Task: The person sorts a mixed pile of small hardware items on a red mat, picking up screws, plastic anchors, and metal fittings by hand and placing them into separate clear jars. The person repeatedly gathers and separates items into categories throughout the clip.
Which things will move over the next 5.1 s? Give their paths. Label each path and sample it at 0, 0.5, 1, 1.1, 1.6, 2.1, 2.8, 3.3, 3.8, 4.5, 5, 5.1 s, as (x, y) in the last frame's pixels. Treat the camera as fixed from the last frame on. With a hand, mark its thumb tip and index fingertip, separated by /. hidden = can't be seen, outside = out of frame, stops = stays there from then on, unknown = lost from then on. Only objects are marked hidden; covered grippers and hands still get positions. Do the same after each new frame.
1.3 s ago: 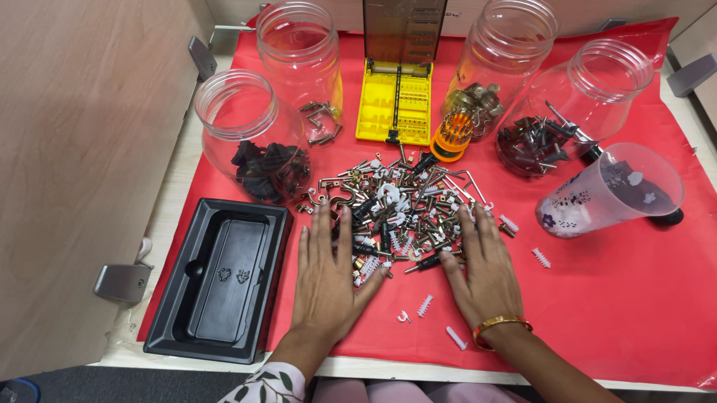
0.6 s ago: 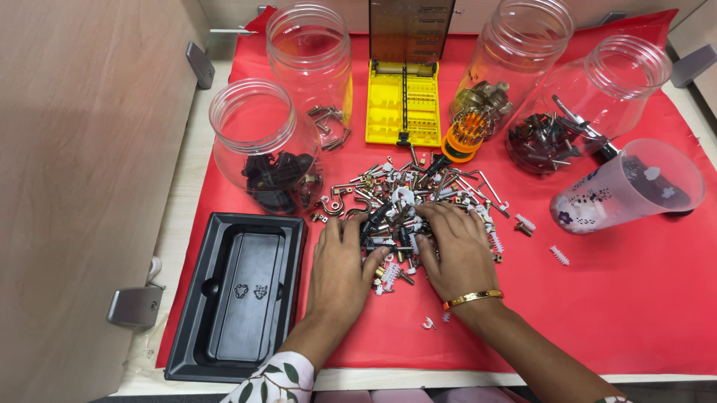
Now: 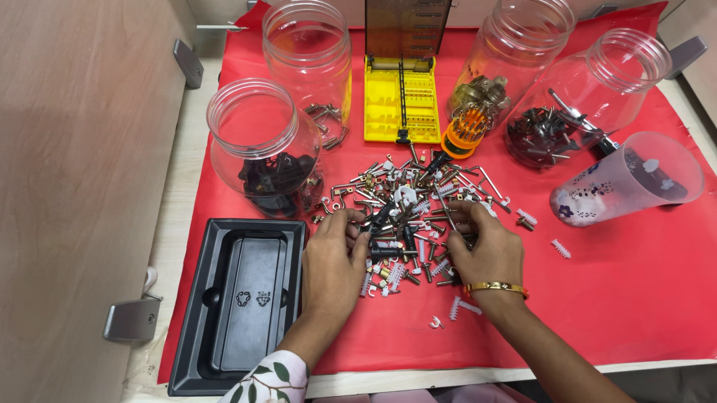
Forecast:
screwdriver with black handle: (450, 218) (448, 231) (468, 241) (483, 231) (541, 173) (588, 205) (663, 181) (688, 157) (676, 161) (611, 160) (541, 222) (523, 245)
black plastic fitting with metal bolt: (381, 216) (381, 216) (381, 216) hidden hidden hidden (458, 169) (456, 141) (446, 154) (446, 122) (381, 155) (371, 172)
left hand: (365, 235)/(359, 221) (380, 229)/(366, 212) (401, 217)/(376, 210) (400, 200)/(385, 210) (426, 165)/(432, 181) (473, 197)/(469, 174) (464, 154)/(482, 155) (454, 137)/(488, 128) (445, 148)/(480, 142) (450, 107)/(468, 106) (391, 145)/(398, 150) (378, 163)/(385, 171)
right hand: (458, 233)/(456, 207) (455, 232)/(447, 219) (463, 242)/(449, 235) (480, 230)/(459, 226) (536, 172)/(499, 165) (581, 200)/(555, 196) (645, 188)/(618, 177) (642, 158)/(624, 146) (589, 154)/(609, 165) (577, 156)/(579, 203) (527, 232)/(531, 229) (511, 251)/(515, 248)

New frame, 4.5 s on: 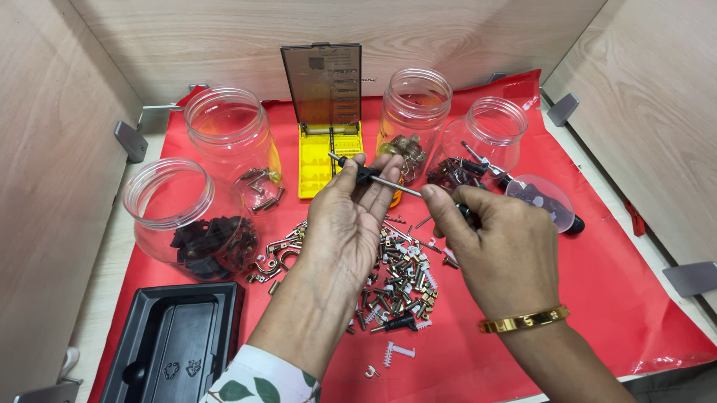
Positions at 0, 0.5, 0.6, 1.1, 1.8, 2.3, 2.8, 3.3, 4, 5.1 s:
screwdriver with black handle: (423, 195) (429, 247) (426, 269) (400, 273) (397, 267) (397, 267) (397, 267) (397, 267) (397, 267) hidden
black plastic fitting with metal bolt: (360, 171) (315, 205) (310, 220) (316, 262) (336, 243) (333, 203) (349, 186) (352, 187) (345, 189) (351, 208)
silver hex key: (397, 225) (397, 225) (397, 225) (397, 225) (395, 209) (387, 185) (365, 185) (368, 188) (372, 192) (380, 223)
left hand: (346, 161)/(362, 159) (310, 196)/(321, 199) (305, 212)/(314, 218) (308, 249)/(318, 247) (327, 228)/(340, 229) (317, 199)/(336, 197) (332, 181)/(356, 176) (335, 185)/(358, 178) (346, 179)/(362, 179) (359, 202)/(369, 211)
right hand: (428, 192)/(448, 228) (433, 257)/(442, 255) (428, 277)/(436, 274) (418, 282)/(409, 259) (412, 223)/(414, 221) (408, 201)/(410, 186) (384, 198)/(385, 185) (386, 200)/(387, 189) (387, 211)/(386, 202) (392, 237)/(389, 233)

